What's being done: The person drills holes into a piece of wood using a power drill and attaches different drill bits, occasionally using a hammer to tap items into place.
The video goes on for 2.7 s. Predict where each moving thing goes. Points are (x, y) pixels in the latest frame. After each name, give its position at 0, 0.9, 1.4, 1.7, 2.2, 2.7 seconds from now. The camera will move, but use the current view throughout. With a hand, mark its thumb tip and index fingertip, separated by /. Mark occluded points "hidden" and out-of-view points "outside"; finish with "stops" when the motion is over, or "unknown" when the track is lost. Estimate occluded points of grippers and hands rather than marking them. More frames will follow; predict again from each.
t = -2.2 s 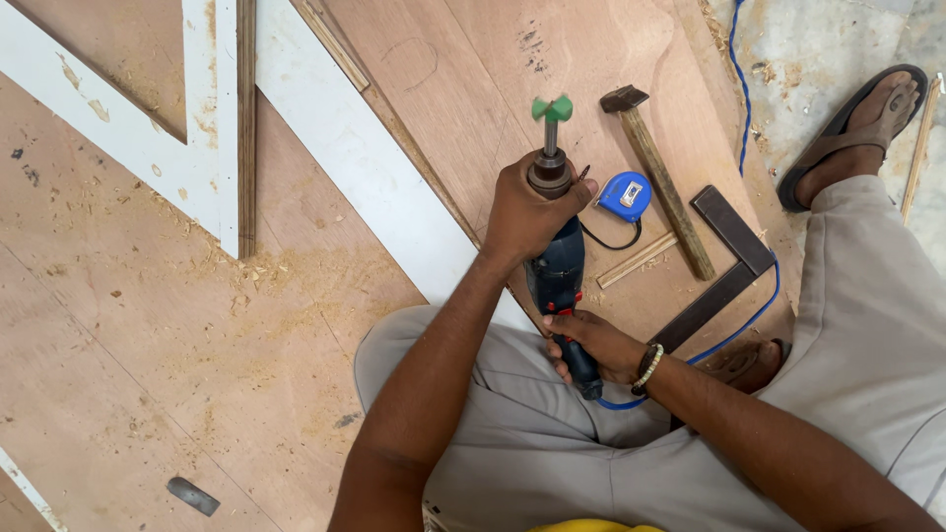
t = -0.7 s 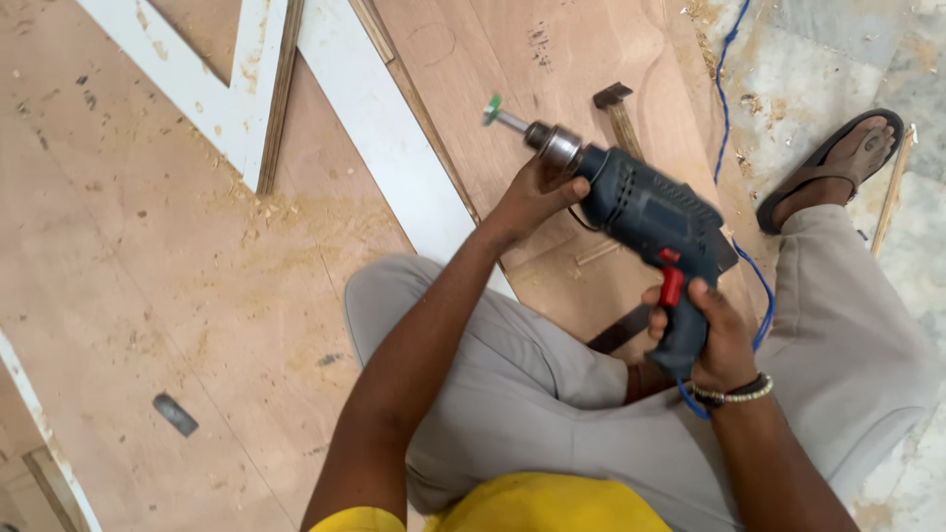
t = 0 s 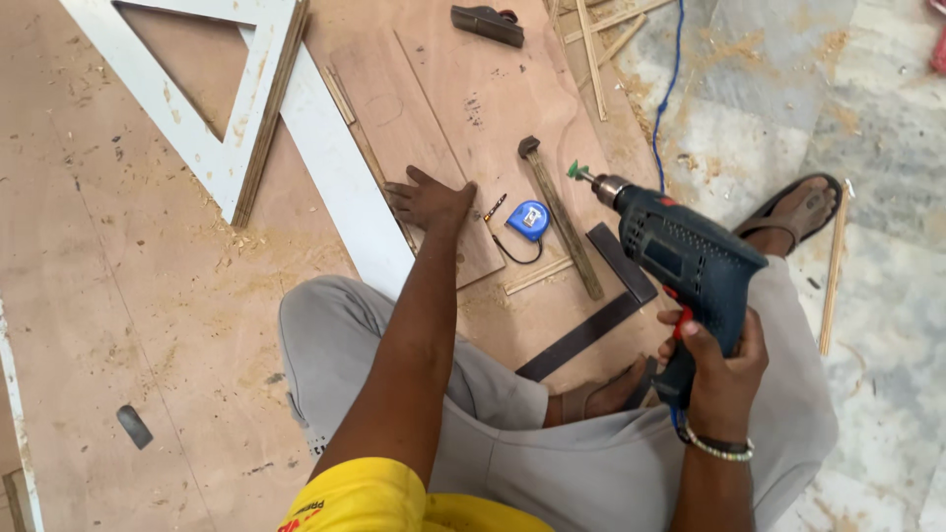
dark blue power drill: (689, 263) (634, 243) (638, 236) (648, 237) (640, 243) (626, 235)
rectangular plywood plank: (411, 151) (406, 166) (418, 165) (465, 131) (335, 221) (337, 281)
left hand: (475, 186)/(403, 170) (418, 187)/(382, 170) (443, 227)/(439, 179) (449, 141)/(419, 94) (383, 189)/(335, 194) (387, 247)/(360, 231)
right hand: (687, 319)/(704, 298) (637, 291)/(651, 273) (646, 290)/(656, 270) (659, 289)/(662, 266) (644, 298)/(656, 281) (635, 292)/(642, 274)

